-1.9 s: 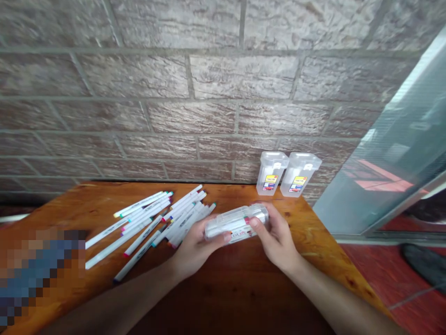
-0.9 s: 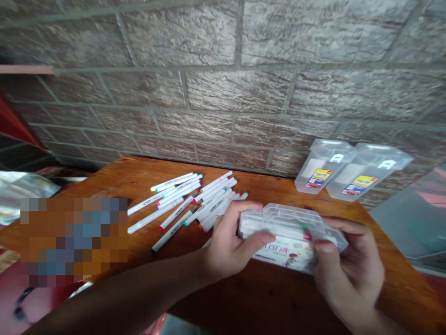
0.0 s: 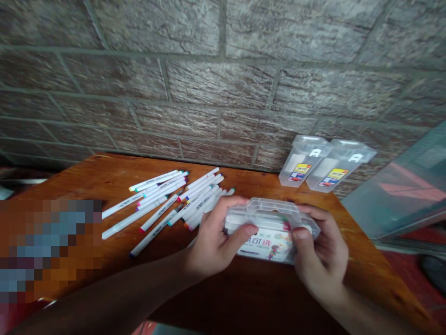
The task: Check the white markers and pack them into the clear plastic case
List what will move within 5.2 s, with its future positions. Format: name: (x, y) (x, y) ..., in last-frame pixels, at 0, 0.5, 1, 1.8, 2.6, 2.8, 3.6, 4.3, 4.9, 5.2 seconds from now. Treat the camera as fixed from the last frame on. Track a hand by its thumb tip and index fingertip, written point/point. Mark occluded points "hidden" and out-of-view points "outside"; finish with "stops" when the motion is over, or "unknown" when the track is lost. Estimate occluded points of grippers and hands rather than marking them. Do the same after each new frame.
clear marker case with handle: (268, 232) (273, 234) (271, 230) (264, 216) (265, 203) (265, 197) (283, 203) (262, 198) (264, 198) (258, 197)
left hand: (251, 227)/(246, 204) (251, 228)/(240, 205) (247, 224)/(240, 204) (239, 196)/(247, 194) (240, 193)/(246, 191) (244, 195)/(244, 183) (245, 209)/(256, 187) (247, 202)/(245, 185) (250, 200)/(252, 185) (235, 193)/(238, 195)
right hand: (296, 224)/(296, 212) (298, 229)/(303, 215) (298, 227)/(301, 214) (298, 199)/(281, 203) (288, 203)/(282, 189) (284, 201)/(280, 188) (290, 205)/(293, 194) (280, 212)/(281, 191) (277, 201)/(273, 199) (279, 200)/(274, 194)

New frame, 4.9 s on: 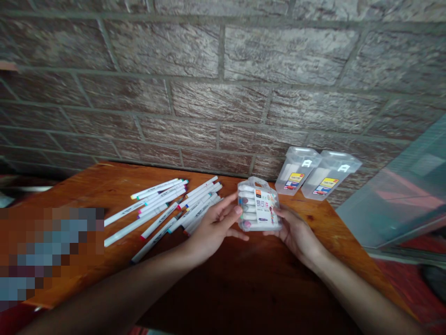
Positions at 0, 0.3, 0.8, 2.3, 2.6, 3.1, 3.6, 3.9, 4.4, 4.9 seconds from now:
clear marker case with handle: (259, 206) (253, 205) (247, 208) (260, 207) (260, 205) (260, 208) (239, 221) (242, 211) (251, 209) (264, 209)
left hand: (245, 208)/(248, 193) (232, 202)/(235, 203) (225, 202)/(232, 201) (234, 205)/(237, 192) (235, 208)/(237, 196) (241, 215)/(241, 197) (244, 237)/(254, 210) (228, 212)/(243, 197) (234, 197)/(238, 201) (243, 217)/(244, 190)
right hand: (271, 209)/(268, 207) (273, 208)/(269, 202) (286, 222)/(275, 193) (281, 209)/(281, 193) (284, 205)/(275, 197) (279, 213)/(271, 195) (258, 252)/(252, 214) (260, 238)/(251, 214) (267, 221)/(258, 212) (269, 217)/(270, 205)

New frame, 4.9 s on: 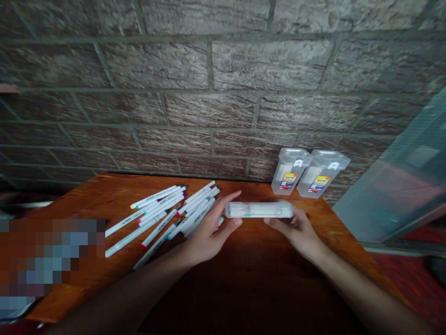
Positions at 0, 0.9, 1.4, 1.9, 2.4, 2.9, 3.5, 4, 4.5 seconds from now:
clear marker case with handle: (259, 210) (253, 204) (253, 206) (252, 204) (253, 206) (252, 205) (262, 204) (256, 208) (252, 206)
left hand: (239, 219)/(239, 194) (234, 205)/(232, 199) (235, 205)/(231, 200) (235, 205)/(232, 199) (235, 206)/(232, 200) (235, 206)/(232, 201) (241, 217)/(239, 197) (238, 211)/(236, 194) (228, 206)/(230, 200)
right hand: (265, 218)/(265, 206) (270, 205)/(264, 207) (273, 201)/(266, 210) (274, 201)/(265, 209) (274, 202)/(264, 208) (275, 201)/(266, 210) (274, 209)/(270, 201) (270, 209)/(265, 213) (278, 205)/(270, 214)

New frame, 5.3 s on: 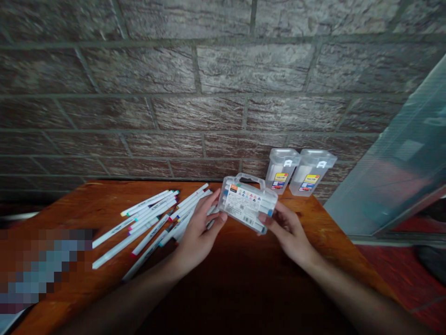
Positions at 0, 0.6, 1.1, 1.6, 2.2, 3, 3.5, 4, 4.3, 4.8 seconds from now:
clear marker case with handle: (247, 204) (233, 212) (239, 212) (252, 207) (310, 206) (308, 202) stops
left hand: (226, 214)/(222, 191) (246, 245)/(238, 204) (230, 215)/(227, 200) (237, 206)/(237, 197) (289, 209)/(285, 203) (285, 208)/(287, 199) (284, 209)/(286, 202) (286, 212)/(286, 204) (276, 212)/(269, 198) (256, 208)/(254, 199)
right hand: (259, 217)/(256, 207) (244, 251)/(239, 211) (268, 203)/(262, 192) (274, 215)/(265, 206) (331, 216)/(318, 208) (323, 213)/(316, 206) (323, 212)/(314, 206) (322, 214)/(314, 203) (346, 196)/(344, 188) (275, 166)/(278, 148)

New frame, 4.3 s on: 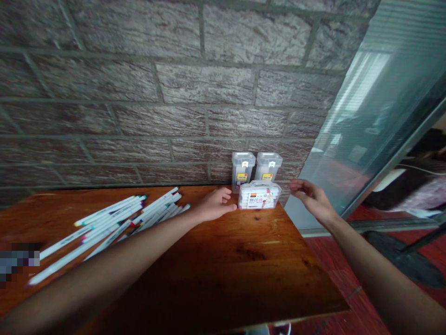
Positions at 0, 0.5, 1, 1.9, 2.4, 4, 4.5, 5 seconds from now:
tall clear flip-lid container: (242, 171) (241, 173) (230, 172) (207, 227) (196, 229) (186, 236) stops
left hand: (237, 207)/(233, 195) (216, 205)/(216, 197) (212, 226)/(214, 217) (186, 209)/(201, 217) (190, 243)/(202, 223) (178, 235)/(197, 220) (185, 229)/(196, 212) (188, 236)/(195, 215)
right hand: (289, 189)/(290, 183) (235, 167)/(238, 151) (222, 157)/(230, 148) (214, 189)/(213, 201) (198, 202)/(196, 186) (198, 209)/(193, 193) (195, 201)/(194, 191) (195, 203)/(194, 191)

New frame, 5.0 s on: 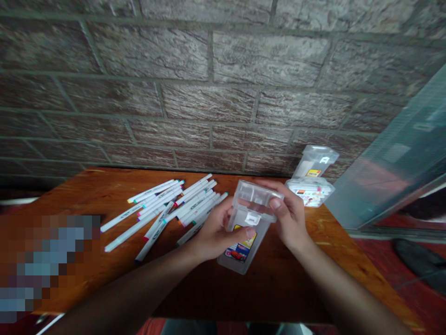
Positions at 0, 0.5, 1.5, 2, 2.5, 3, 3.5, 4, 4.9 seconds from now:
tall clear flip-lid container: (247, 228) (251, 233) (257, 227) (255, 221) (253, 211) (239, 197) (237, 189) (233, 193) (243, 210)
left hand: (258, 232)/(255, 209) (260, 247)/(256, 214) (265, 263)/(263, 218) (261, 254)/(258, 218) (255, 232)/(245, 203) (235, 200)/(235, 185) (233, 198)/(235, 183) (237, 209)/(231, 179) (241, 231)/(238, 193)

